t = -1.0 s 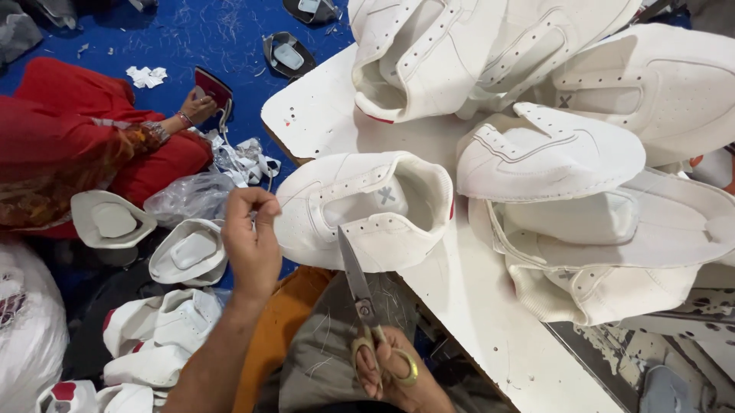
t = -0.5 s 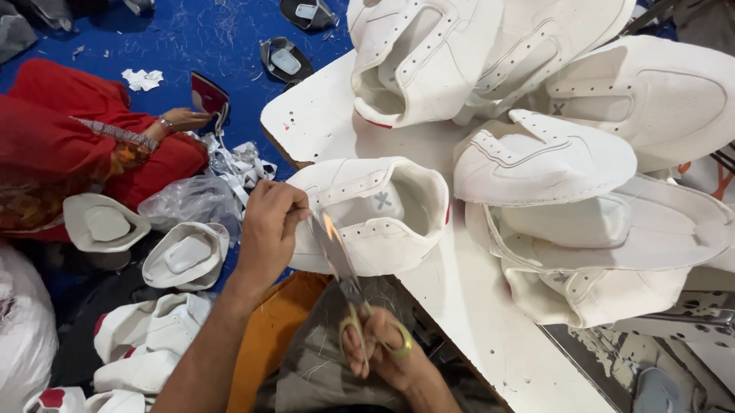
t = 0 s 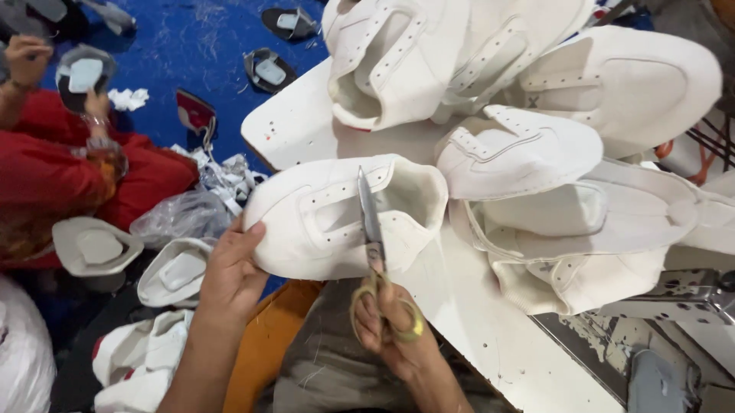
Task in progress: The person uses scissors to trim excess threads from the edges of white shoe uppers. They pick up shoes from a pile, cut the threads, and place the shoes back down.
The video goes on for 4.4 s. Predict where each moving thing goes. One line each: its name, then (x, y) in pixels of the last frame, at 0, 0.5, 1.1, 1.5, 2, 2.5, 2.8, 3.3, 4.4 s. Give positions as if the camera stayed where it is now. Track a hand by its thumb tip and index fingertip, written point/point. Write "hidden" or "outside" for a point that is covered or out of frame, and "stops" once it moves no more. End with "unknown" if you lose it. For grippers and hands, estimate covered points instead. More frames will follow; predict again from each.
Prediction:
scissors with brass handles: (376, 255) (405, 322) (385, 313) (376, 306) (379, 294) (422, 361) (413, 333) (376, 308) (390, 325)
white shoe upper with red heel tab: (345, 218) (365, 192) (363, 193) (365, 195) (361, 195) (350, 174) (362, 204) (362, 213) (218, 171)
left hand: (259, 226)/(265, 207) (305, 271)/(325, 266) (350, 219)/(346, 212) (322, 199)/(333, 187) (229, 171)/(224, 174) (282, 239)/(293, 231) (310, 295)/(324, 284) (306, 256)/(310, 232) (262, 279)/(276, 243)
right hand: (398, 301)/(369, 319) (400, 368)/(394, 377) (420, 335)/(378, 359) (410, 325)/(374, 348) (406, 318)/(378, 340) (437, 404)/(402, 388) (425, 387)/(398, 374) (415, 350)/(380, 362) (370, 356)/(395, 356)

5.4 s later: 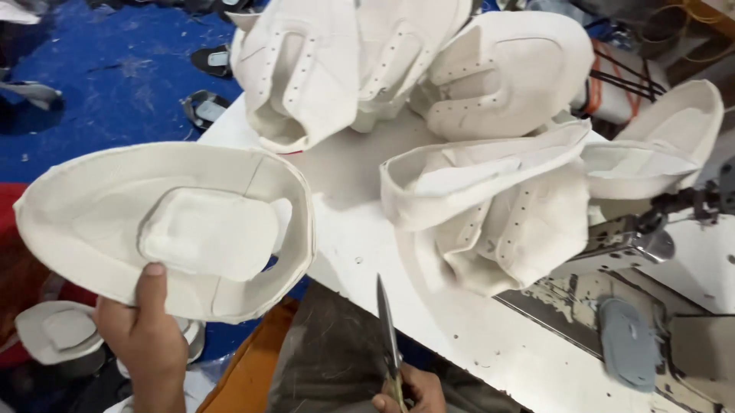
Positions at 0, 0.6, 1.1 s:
scissors with brass handles: (390, 353) (388, 352) (361, 354)
white shoe upper: (170, 229) (307, 239) (309, 232)
left hand: (162, 267)/(170, 262) (235, 285)/(274, 259) (283, 270)/(297, 248)
right hand: (377, 394)/(388, 387) (372, 390)/(377, 394) (395, 383)/(370, 407)

